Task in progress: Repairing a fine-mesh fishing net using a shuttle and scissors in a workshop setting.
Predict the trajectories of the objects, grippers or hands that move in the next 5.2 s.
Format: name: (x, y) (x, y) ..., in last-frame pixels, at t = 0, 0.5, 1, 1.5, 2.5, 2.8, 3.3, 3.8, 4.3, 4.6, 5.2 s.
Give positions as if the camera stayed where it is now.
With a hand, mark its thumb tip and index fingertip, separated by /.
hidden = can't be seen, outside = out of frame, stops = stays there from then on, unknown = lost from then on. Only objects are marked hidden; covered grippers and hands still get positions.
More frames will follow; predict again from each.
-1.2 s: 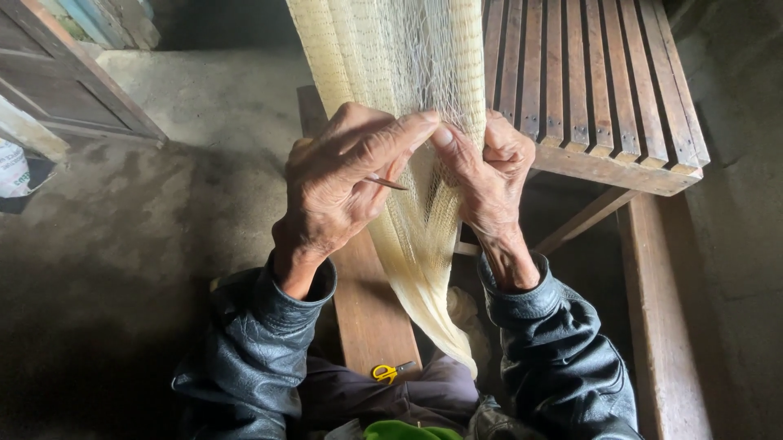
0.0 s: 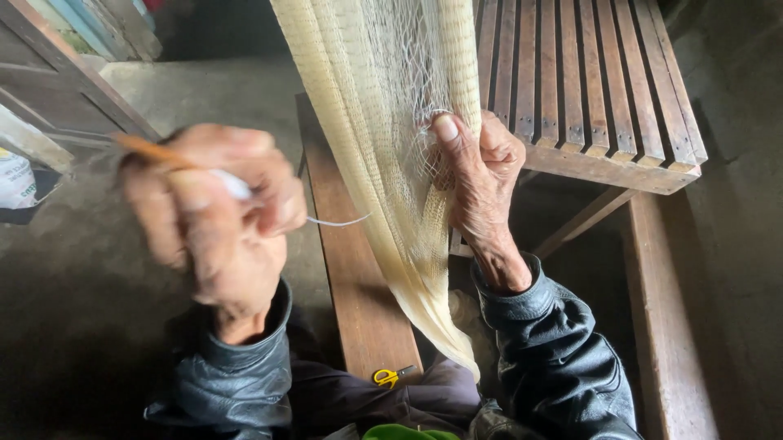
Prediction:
wooden netting shuttle with white thread: (202, 171) (167, 256) (243, 191) (311, 132) (203, 275) (186, 200) (383, 141) (377, 148) (401, 158) (398, 161) (377, 147)
cream fine-mesh fishing net: (398, 141) (395, 139) (395, 140) (408, 136) (404, 142) (401, 142) (410, 143) (411, 152) (418, 147) (416, 144) (411, 140)
left hand: (207, 174)/(238, 161) (6, 310)/(57, 328) (212, 185)/(247, 170) (316, 144)/(326, 148) (13, 271)/(67, 303) (165, 221)/(225, 189) (433, 139)/(428, 93) (422, 124)/(421, 107) (439, 122)/(439, 104) (435, 121)/(434, 102) (405, 147)/(404, 132)
right hand: (443, 123)/(437, 140) (441, 123)/(437, 138) (435, 125)/(427, 120) (454, 125)/(464, 115) (449, 131)/(456, 110) (446, 132)/(451, 116) (445, 136)/(451, 104) (443, 136)/(446, 105) (464, 122)/(460, 117) (472, 128)/(464, 111) (459, 118)/(456, 134)

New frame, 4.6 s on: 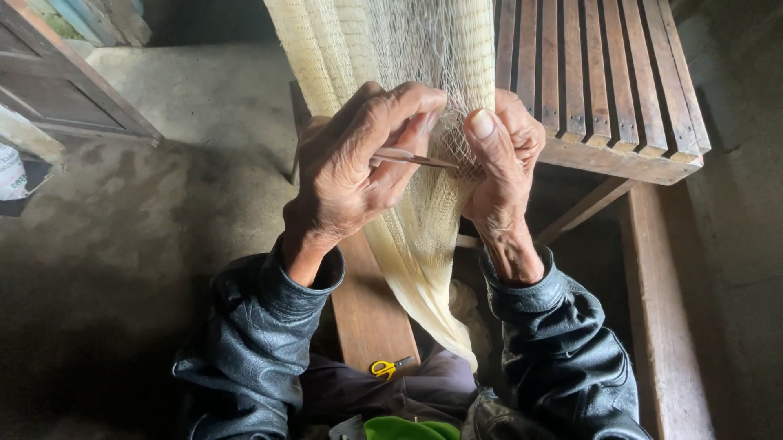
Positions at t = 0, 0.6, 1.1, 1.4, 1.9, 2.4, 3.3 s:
wooden netting shuttle with white thread: (394, 155) (371, 140) (361, 117) (384, 120) (393, 112) (395, 112) (338, 166)
left hand: (432, 113)/(431, 93) (400, 141)/(399, 124) (351, 135)/(353, 109) (368, 128)/(377, 106) (376, 120)/(387, 98) (379, 121)/(390, 101) (388, 159)/(379, 166)
right hand: (472, 120)/(464, 101) (458, 109)/(455, 126) (457, 110)/(447, 122) (455, 110)/(446, 123) (453, 112)/(445, 118) (451, 112)/(442, 116) (447, 114)/(446, 137)

